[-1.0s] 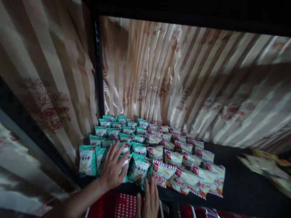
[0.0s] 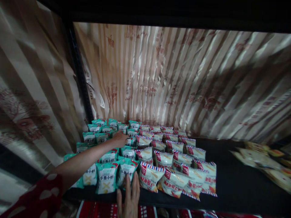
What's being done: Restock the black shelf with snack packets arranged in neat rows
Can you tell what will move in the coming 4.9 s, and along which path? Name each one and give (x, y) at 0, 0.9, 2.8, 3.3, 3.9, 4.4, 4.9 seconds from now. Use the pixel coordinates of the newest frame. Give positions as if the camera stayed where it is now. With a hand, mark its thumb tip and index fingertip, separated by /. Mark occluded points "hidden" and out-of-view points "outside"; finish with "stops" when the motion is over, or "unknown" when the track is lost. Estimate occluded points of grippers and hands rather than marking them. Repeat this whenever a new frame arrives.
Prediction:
right hand: (121, 190)/(128, 177) (124, 187)/(128, 175) (136, 201)/(137, 188) (143, 188)/(149, 175) (141, 182)/(154, 172) (142, 182)/(156, 174) (143, 182)/(157, 175)

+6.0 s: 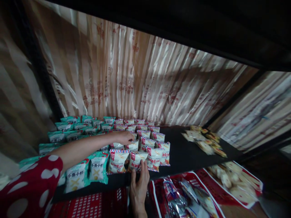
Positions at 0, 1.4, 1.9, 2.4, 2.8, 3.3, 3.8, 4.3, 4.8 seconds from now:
left hand: (131, 143)/(132, 144) (130, 133)/(131, 133) (136, 128)/(136, 127) unknown
right hand: (135, 170)/(143, 161) (131, 169)/(143, 162) (132, 168)/(145, 162) (142, 172)/(157, 168) (154, 169)/(160, 161) (153, 166)/(157, 157) (155, 166)/(159, 156) (154, 166)/(154, 155) (163, 167)/(159, 156)

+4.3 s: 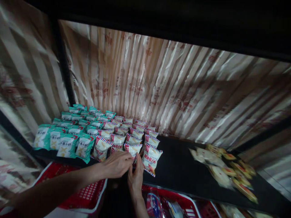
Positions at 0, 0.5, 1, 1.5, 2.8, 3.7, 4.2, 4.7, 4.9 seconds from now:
white snack packet with striped edges: (116, 151) (116, 151) (119, 155) stops
left hand: (129, 164)/(130, 166) (128, 176)/(133, 168) (124, 175)/(125, 161) (124, 176)/(123, 159) (134, 169)/(136, 157) (134, 169)/(138, 157) (138, 168)/(137, 156) stops
right hand: (132, 164)/(137, 154) (141, 167)/(142, 157) (138, 170)/(137, 158) (138, 171)/(135, 159) (139, 138)/(137, 136) (143, 129)/(141, 127) (141, 130)/(139, 126) (143, 125)/(144, 124) (142, 126)/(143, 124)

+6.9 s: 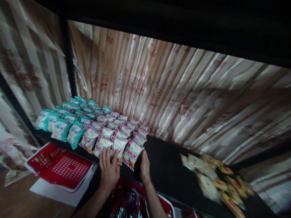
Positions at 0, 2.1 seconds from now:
right hand: (144, 151)/(141, 148) (154, 150)/(151, 147)

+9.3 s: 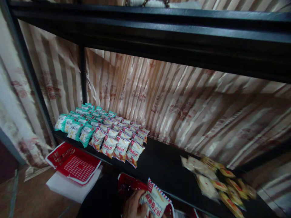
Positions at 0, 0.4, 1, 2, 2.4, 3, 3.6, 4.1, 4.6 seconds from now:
white snack packet with striped edges: (155, 201) (161, 184) (166, 163) (157, 145) (160, 161) (138, 169) (137, 160) (136, 158) (135, 156)
left hand: (143, 206)/(146, 192) (150, 188)/(151, 178) (159, 172)/(160, 162) (158, 156)/(157, 150) (145, 173)/(146, 163) (125, 177)/(126, 169) (118, 172)/(123, 162) (119, 172)/(124, 163) (118, 168)/(122, 158)

